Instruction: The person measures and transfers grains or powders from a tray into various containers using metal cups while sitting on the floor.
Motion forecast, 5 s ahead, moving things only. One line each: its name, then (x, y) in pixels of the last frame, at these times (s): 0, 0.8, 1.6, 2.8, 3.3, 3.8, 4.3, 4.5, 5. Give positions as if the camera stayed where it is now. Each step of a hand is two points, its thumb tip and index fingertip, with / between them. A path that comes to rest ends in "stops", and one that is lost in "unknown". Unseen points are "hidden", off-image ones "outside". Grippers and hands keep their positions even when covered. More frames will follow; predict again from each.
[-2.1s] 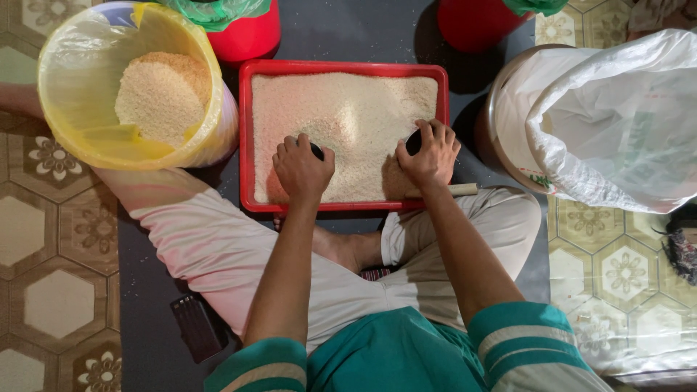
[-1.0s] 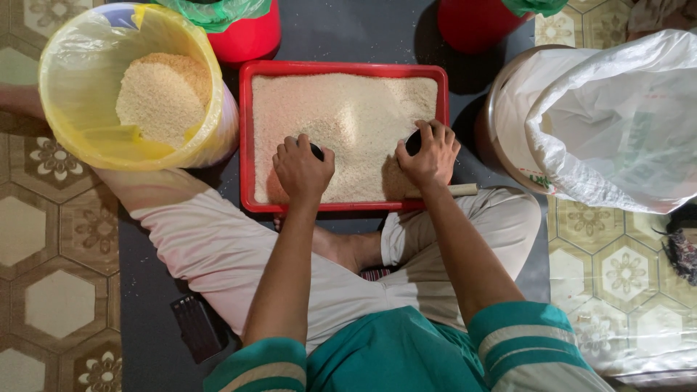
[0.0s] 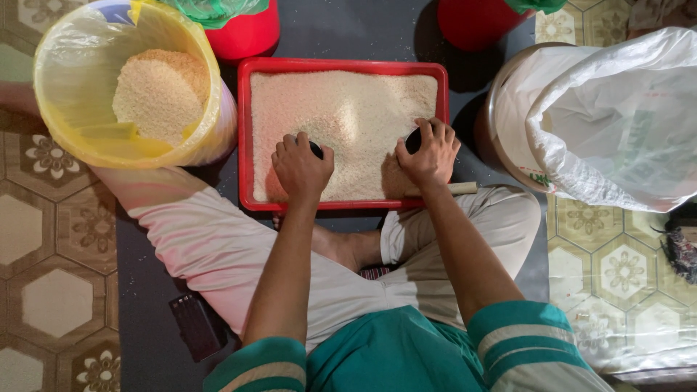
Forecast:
large dark metal cup: (416, 142) (415, 141) (415, 142) (413, 140) (413, 141) (411, 139) (412, 138) (413, 139) (427, 156)
right hand: (400, 142)/(416, 122) (399, 142)/(416, 123) (400, 142)/(416, 122) (398, 141)/(415, 121) (397, 141)/(414, 121) (395, 140)/(412, 119) (396, 140)/(414, 119) (397, 141)/(415, 119) (436, 143)/(465, 133)

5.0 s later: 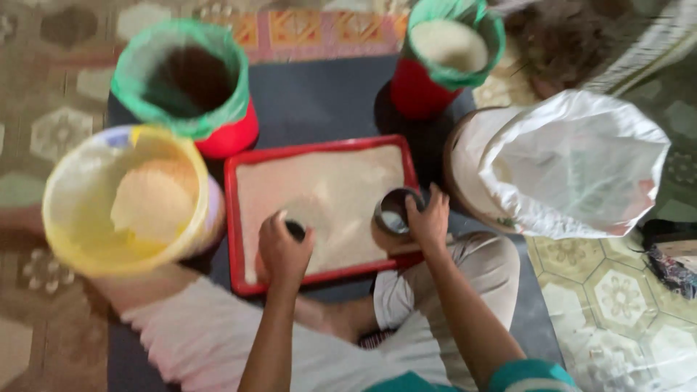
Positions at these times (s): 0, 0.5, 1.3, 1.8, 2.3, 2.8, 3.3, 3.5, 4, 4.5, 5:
small shiny steel cup: (293, 232) (297, 223) (305, 196) (296, 194) (315, 198) (325, 191) (328, 185) (322, 188) stops
large dark metal cup: (401, 212) (392, 208) (379, 188) (403, 182) (371, 188) (390, 187) (379, 162) (372, 158) (366, 158) (365, 154) (372, 145)
white leveling tube: (414, 248) (414, 248) (414, 248) (414, 248) (414, 248) (414, 248) (414, 248) (414, 248) (427, 225) (348, 241) (264, 232)
left hand: (310, 230)/(285, 211) (316, 233)/(278, 207) (321, 205)/(283, 179) (320, 204)/(279, 171) (333, 214)/(303, 180) (338, 206)/(314, 170) (349, 217)/(304, 164) (376, 231)/(369, 231) (393, 238)/(390, 234) (342, 228)/(350, 216) (281, 227)/(268, 217)
right hand: (406, 200)/(429, 187) (396, 216)/(410, 190) (378, 200)/(406, 174) (390, 201)/(432, 170) (353, 215)/(389, 170) (371, 203)/(410, 182) (361, 191)/(415, 153) (354, 192)/(408, 148) (350, 196)/(406, 146) (346, 194)/(399, 139) (355, 187)/(410, 137)

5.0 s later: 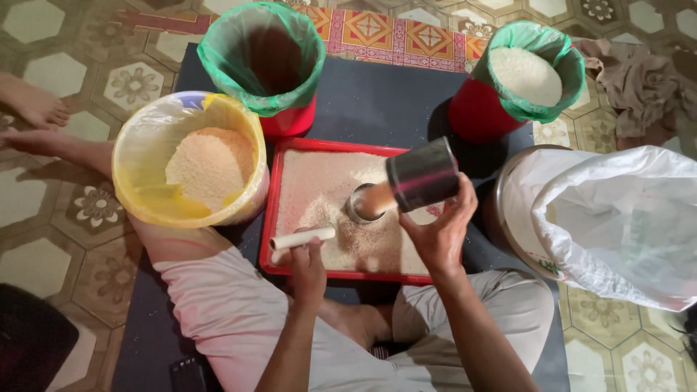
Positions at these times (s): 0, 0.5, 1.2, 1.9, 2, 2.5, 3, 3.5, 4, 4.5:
small shiny steel cup: (365, 205) (365, 205) (365, 205) (365, 205) (365, 205) (365, 205) (365, 205) (363, 210) (326, 181) (223, 158)
large dark metal cup: (423, 175) (416, 235) (411, 186) (428, 232) (432, 232) (428, 235) stops
white leveling tube: (303, 237) (287, 234) (299, 227) (364, 227) (375, 230) (372, 200) (394, 236) (390, 250) stops
left hand: (319, 236)/(309, 224) (292, 238)/(291, 234) (307, 235)/(301, 231) (351, 246)/(345, 228) (361, 248)/(353, 230) (345, 215)/(337, 206) (358, 251)/(353, 235) (379, 222)/(347, 188) (345, 185)/(298, 159) (214, 136)/(184, 131)
right hand: (398, 212)/(463, 175) (391, 259)/(441, 229) (385, 222)/(451, 183) (424, 239)/(450, 230) (431, 239)/(459, 233) (425, 244)/(455, 236) (425, 241)/(456, 233) (421, 241)/(451, 232) stops

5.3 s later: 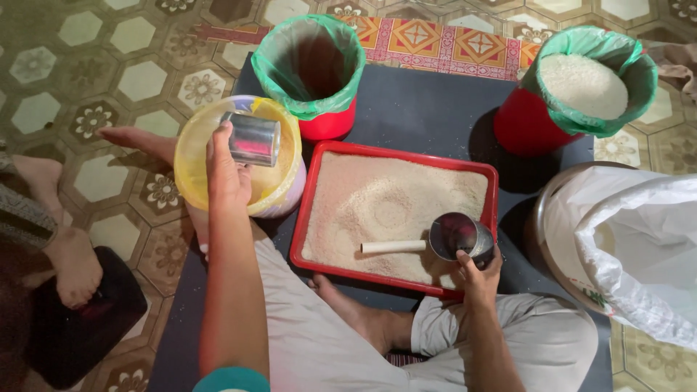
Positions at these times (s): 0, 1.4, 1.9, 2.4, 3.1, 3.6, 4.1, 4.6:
small shiny steel cup: (252, 139) (375, 207) (361, 197) stops
large dark metal cup: (462, 240) (457, 216) stops
left hand: (227, 112)/(219, 118) (375, 205)/(362, 191) (370, 189)/(391, 191) (377, 194)/(400, 196) (374, 191)/(394, 191) (371, 191)/(388, 189) (374, 199)/(392, 198) (371, 199)/(387, 196)
right hand: (456, 248)/(494, 242) (438, 232)/(491, 210) (364, 256)/(388, 214) (359, 263)/(393, 215) (353, 275)/(364, 250) (354, 284)/(364, 254) (350, 301)/(356, 255) (343, 295)/(356, 247)

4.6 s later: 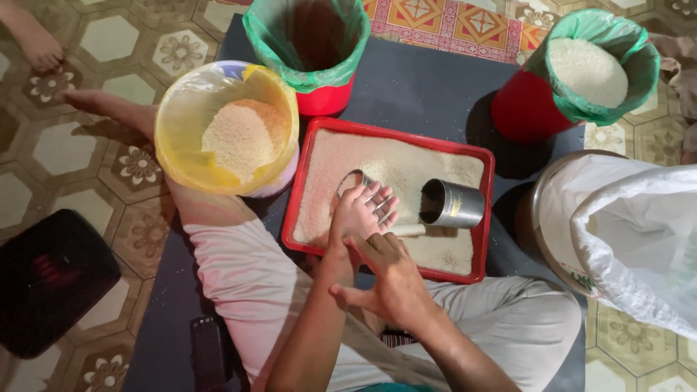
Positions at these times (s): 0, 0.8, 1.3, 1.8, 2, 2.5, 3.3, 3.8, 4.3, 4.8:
small shiny steel cup: (355, 186) (355, 186) (355, 186) (355, 186) (355, 186) (355, 186) (321, 197) (335, 189) (360, 195) (341, 186)
large dark metal cup: (451, 204) (451, 204) (451, 204) (451, 204) (451, 204) (451, 204) (426, 196) (434, 185) (448, 204) (459, 195)
left hand: (360, 187)/(376, 184) (367, 187)/(388, 189) (365, 190)/(384, 192) (364, 191)/(381, 194) (358, 192)/(374, 192) (381, 231)/(385, 202) (356, 201)/(331, 180) (363, 211)/(330, 173) (379, 211)/(345, 179) (362, 196)/(321, 176)
right hand: (332, 294)/(347, 242) (347, 255)/(350, 248) (344, 257)/(350, 248) (352, 250)/(348, 246) (357, 252)/(344, 244) (349, 267)/(345, 236) (412, 201)/(432, 177) (423, 192)/(461, 180) (429, 217)/(467, 197) (429, 217)/(474, 188)

